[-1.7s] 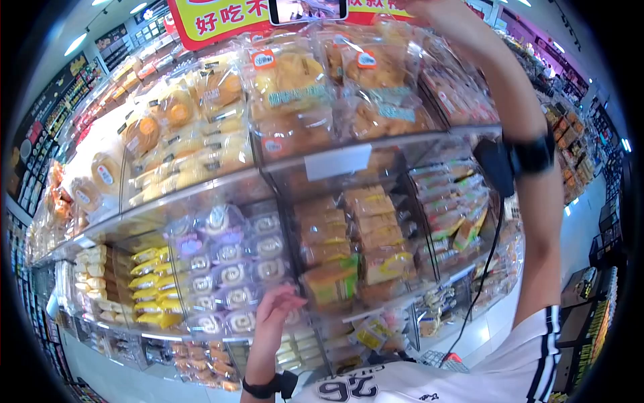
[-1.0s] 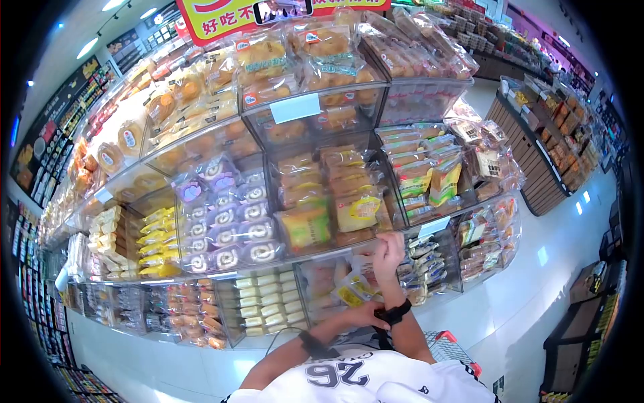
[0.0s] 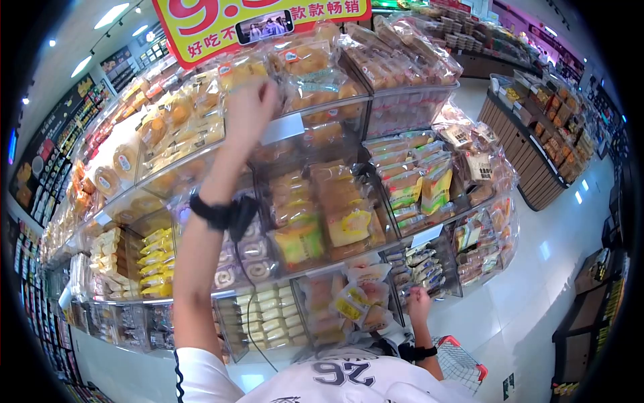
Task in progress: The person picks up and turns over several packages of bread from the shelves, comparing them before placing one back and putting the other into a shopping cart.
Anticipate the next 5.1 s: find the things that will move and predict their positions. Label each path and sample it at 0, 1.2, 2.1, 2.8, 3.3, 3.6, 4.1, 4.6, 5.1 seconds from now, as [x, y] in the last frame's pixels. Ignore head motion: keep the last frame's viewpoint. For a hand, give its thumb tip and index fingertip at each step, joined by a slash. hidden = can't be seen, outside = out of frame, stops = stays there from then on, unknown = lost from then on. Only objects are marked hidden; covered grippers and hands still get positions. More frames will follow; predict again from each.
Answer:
left hand: [274, 85]/[270, 90] [276, 48]/[268, 52] [240, 33]/[238, 25] [238, 35]/[262, 21] [241, 40]/[265, 29] [237, 38]/[259, 26] [241, 40]/[262, 29] stops
right hand: [411, 292]/[411, 291] [408, 293]/[407, 290] [421, 292]/[419, 288] [424, 284]/[422, 281] [423, 284]/[422, 281] [422, 282]/[421, 280] [420, 283]/[419, 281] stops

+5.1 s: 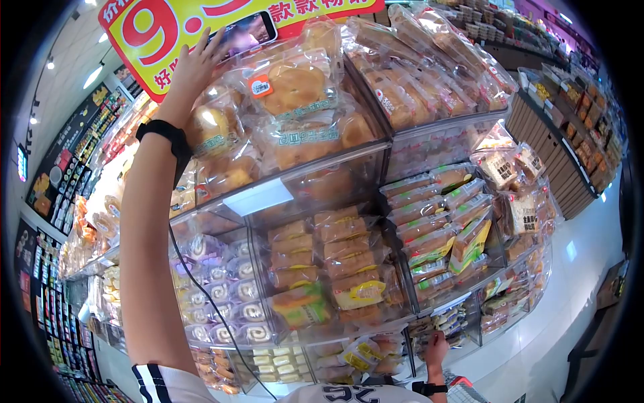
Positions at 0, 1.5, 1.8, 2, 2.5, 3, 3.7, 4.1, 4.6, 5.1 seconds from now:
left hand: [214, 62]/[233, 38] [199, 61]/[232, 43] [203, 61]/[240, 40] [220, 60]/[242, 39] [224, 60]/[246, 39] [217, 64]/[234, 29] [219, 61]/[232, 34] [216, 65]/[229, 32] [198, 50]/[206, 22] [309, 350]/[307, 348]
right hand: [435, 336]/[434, 334] [435, 337]/[434, 336] [436, 338]/[434, 337] [433, 337]/[433, 336] [432, 337]/[431, 336] [432, 338]/[431, 338] [431, 338]/[431, 338] [432, 339]/[431, 338] [436, 341]/[435, 340] [410, 352]/[412, 348]

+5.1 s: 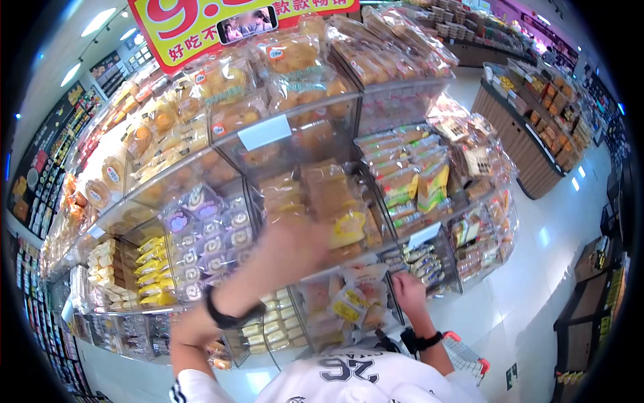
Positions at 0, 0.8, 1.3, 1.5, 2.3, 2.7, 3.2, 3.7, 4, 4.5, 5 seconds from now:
wire shopping cart with red corners: [464, 357] [464, 357] [464, 357] [464, 357] [464, 357] [464, 357] [464, 357] [464, 357] [464, 357] [446, 373] [451, 371]
left hand: [313, 239]/[311, 237] [346, 328]/[348, 324] [344, 329]/[344, 325] [347, 326]/[346, 322] [343, 329]/[344, 325] [345, 333]/[345, 330] [343, 335]/[344, 329] [341, 334]/[341, 329] [340, 333]/[344, 327] [341, 312]/[339, 309] [337, 253]/[326, 230]
right hand: [397, 281]/[397, 277] [337, 339]/[332, 326] [331, 340]/[327, 329] [333, 336]/[329, 324] [332, 339]/[330, 327] [334, 342]/[334, 329] [331, 343]/[330, 329] [330, 340]/[330, 326] [329, 341]/[332, 325] [428, 340]/[434, 341] [423, 348]/[427, 350]

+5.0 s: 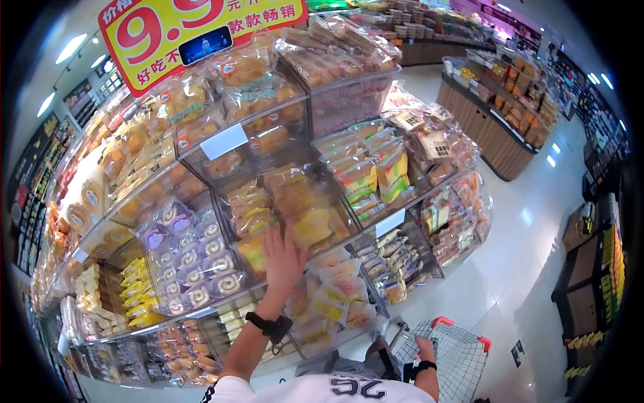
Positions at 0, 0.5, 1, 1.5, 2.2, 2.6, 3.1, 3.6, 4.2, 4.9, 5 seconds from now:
wire shopping cart with red corners: [451, 358] [483, 320] [499, 297] [506, 299] [547, 203] stops
packaged milk toast with green and white label: hidden hidden hidden hidden hidden [449, 235] [461, 216] stops
left hand: [303, 248]/[288, 226] [306, 245]/[292, 225] [308, 245]/[294, 223] [306, 245]/[292, 227] [429, 222]/[428, 216] [450, 243]/[443, 232] [448, 209]/[444, 209] [427, 330]/[419, 326] [430, 323]/[420, 322] [423, 317]/[414, 322] [414, 310]/[408, 313]
right hand: [415, 339]/[420, 341] [450, 325]/[452, 328] [462, 315]/[463, 316] [464, 318]/[465, 320] [473, 235]/[472, 232] [454, 241]/[450, 225] [463, 204]/[459, 198] [466, 208]/[463, 205] [481, 281]/[479, 280] [476, 280]/[475, 280] [474, 279]/[474, 280]

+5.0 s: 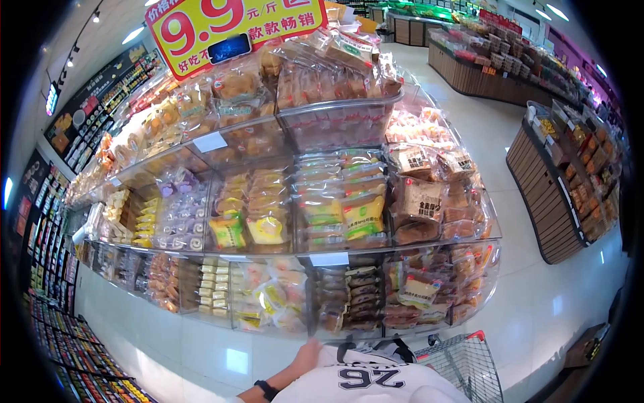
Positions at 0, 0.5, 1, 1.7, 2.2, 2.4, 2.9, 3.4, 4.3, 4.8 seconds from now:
left hand: [321, 347]/[316, 345] [334, 356]/[330, 352] [311, 373]/[315, 380] [299, 385]/[303, 390] [306, 375]/[308, 378] [305, 375]/[306, 377] [296, 377]/[295, 379] [277, 324]/[280, 330] [298, 326]/[296, 309] [356, 299]/[356, 285]
right hand: [399, 360]/[402, 360] [398, 357]/[401, 358] [413, 361]/[415, 364] [382, 344]/[385, 350] [366, 345]/[370, 346] [366, 347]/[371, 348] [363, 351]/[365, 352] [379, 335]/[383, 334] [416, 299]/[441, 281] [418, 292]/[434, 280]

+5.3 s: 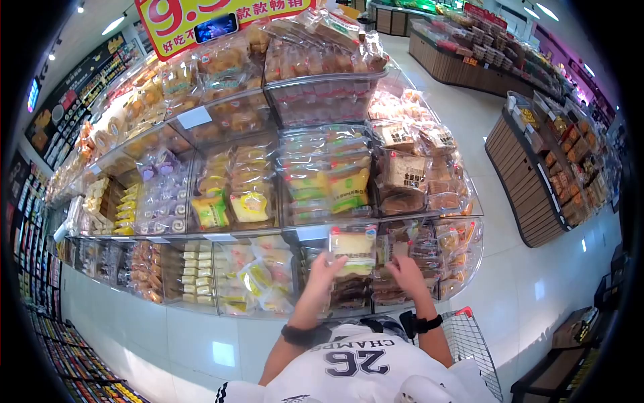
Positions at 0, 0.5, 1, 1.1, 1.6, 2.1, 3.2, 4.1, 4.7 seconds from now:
packaged milk toast with green and white label: [352, 249] [337, 243] [335, 241] [339, 246] [341, 260] [339, 247] [360, 237] stops
packaged milk toast with green and white label: hidden [390, 278] [397, 234] [396, 237] [377, 243] [373, 240] [398, 260] [409, 237] [406, 229]
left hand: [344, 260]/[343, 252] [317, 247]/[324, 240] [321, 247]/[317, 232] [322, 246]/[320, 235] [330, 252]/[336, 240] [340, 246]/[339, 231] [344, 238]/[344, 225] [324, 234]/[338, 229] [329, 233]/[339, 228]
right hand: [384, 269]/[392, 258] [394, 290]/[399, 278] [428, 230]/[419, 231] [430, 230]/[418, 230] [401, 264]/[398, 251] [393, 269]/[385, 256] [433, 227]/[418, 234] [430, 232]/[403, 233] [430, 229]/[412, 222]

